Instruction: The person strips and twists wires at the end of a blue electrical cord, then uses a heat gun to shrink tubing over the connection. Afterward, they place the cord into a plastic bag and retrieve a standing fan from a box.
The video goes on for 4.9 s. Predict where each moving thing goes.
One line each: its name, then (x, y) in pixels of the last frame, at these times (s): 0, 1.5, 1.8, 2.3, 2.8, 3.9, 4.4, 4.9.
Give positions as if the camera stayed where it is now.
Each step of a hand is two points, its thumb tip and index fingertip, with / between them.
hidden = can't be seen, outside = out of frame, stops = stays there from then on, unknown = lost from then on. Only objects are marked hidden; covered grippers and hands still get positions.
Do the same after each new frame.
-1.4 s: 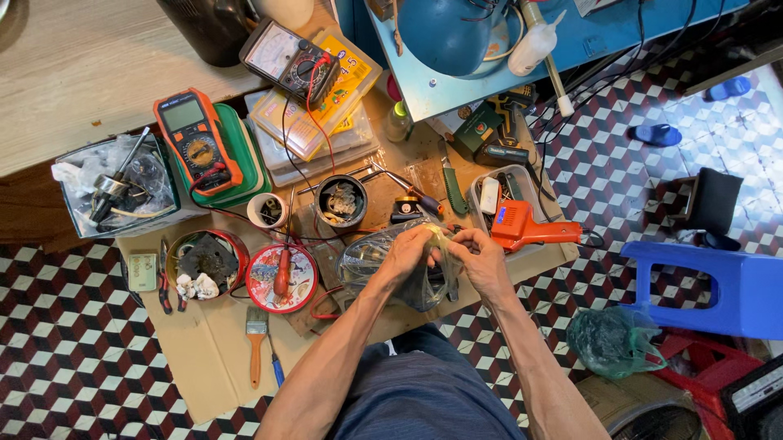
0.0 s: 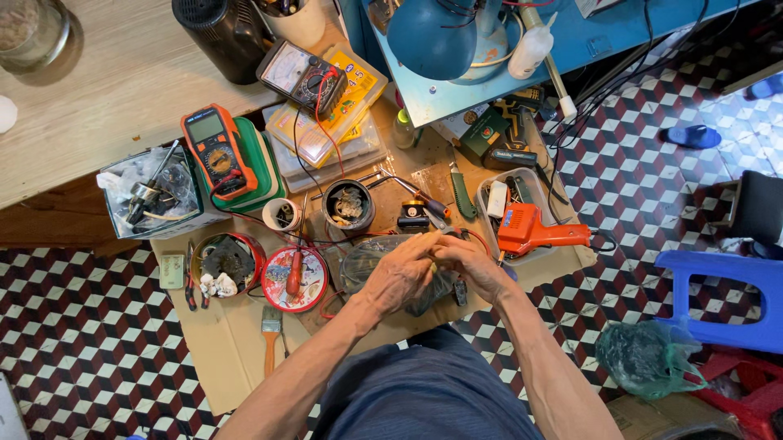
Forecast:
clear plastic bag with dark contents: (391, 271) (404, 256) (401, 255) (405, 259) (400, 257) (406, 252) (406, 256) (399, 260)
left hand: (430, 272)/(427, 264) (438, 259)/(434, 259) (438, 265)/(430, 255) (436, 250)/(435, 259) (432, 226)/(440, 243) (447, 244)/(441, 238) (447, 266)/(455, 254) (439, 249)/(438, 240)
right hand: (442, 255)/(428, 247) (454, 241)/(445, 234) (442, 250)/(442, 247) (457, 248)/(450, 244) (456, 244)/(455, 242) (458, 251)/(456, 256) (459, 250)/(454, 236) (447, 246)/(437, 246)

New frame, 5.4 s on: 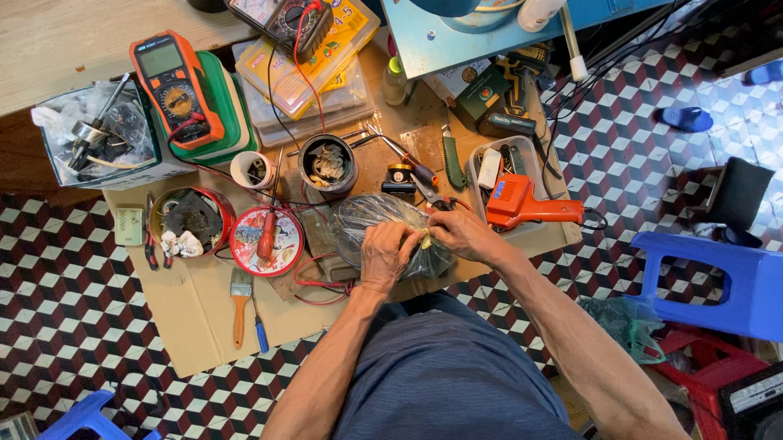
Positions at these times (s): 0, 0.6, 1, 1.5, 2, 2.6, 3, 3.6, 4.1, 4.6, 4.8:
clear plastic bag with dark contents: (388, 232) (386, 228) (389, 229) (385, 251) (462, 291) (722, 313) outside outside outside outside outside
left hand: (422, 235)/(410, 236) (418, 238)/(407, 235) (412, 250)/(404, 246) (381, 250)/(407, 247) (454, 297)/(458, 287) (776, 309)/(735, 281) outside/(782, 250) outside outside outside outside
right hand: (432, 230)/(433, 231) (433, 228)/(434, 226) (439, 228)/(439, 222) (416, 249)/(413, 230) (442, 380)/(458, 347) (727, 334)/(690, 302) outside outside outside outside outside

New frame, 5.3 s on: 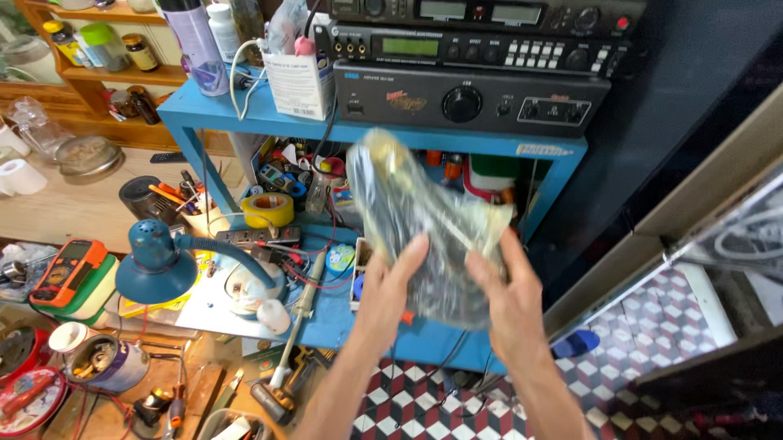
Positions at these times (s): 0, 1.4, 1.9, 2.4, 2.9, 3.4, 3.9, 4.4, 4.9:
right hand: (473, 255)/(481, 219) (587, 53)/(592, 45) (422, 298)/(419, 299) outside/(298, 427) outside outside outside unknown

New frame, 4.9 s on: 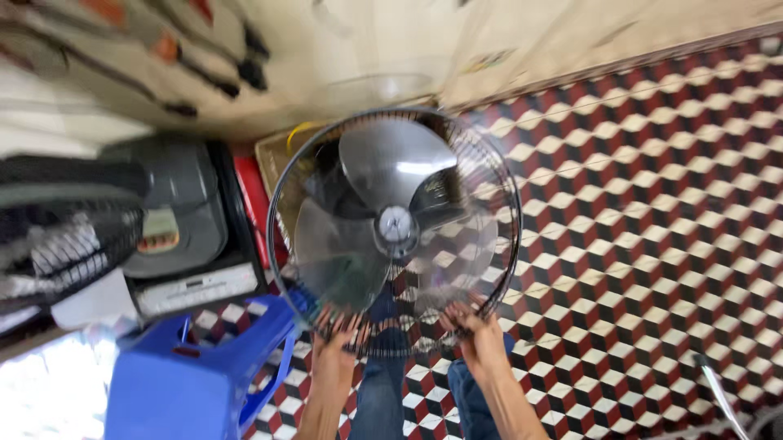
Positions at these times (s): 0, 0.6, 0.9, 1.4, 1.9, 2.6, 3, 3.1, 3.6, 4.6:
black wire fan grille with translucent blades: (394, 229) (554, 331) outside outside outside outside outside outside outside outside
left hand: (349, 334)/(331, 303) (461, 368)/(465, 333) outside/(584, 438) outside outside outside outside outside outside outside
right hand: (461, 321)/(466, 296) outside outside outside outside outside outside outside outside outside

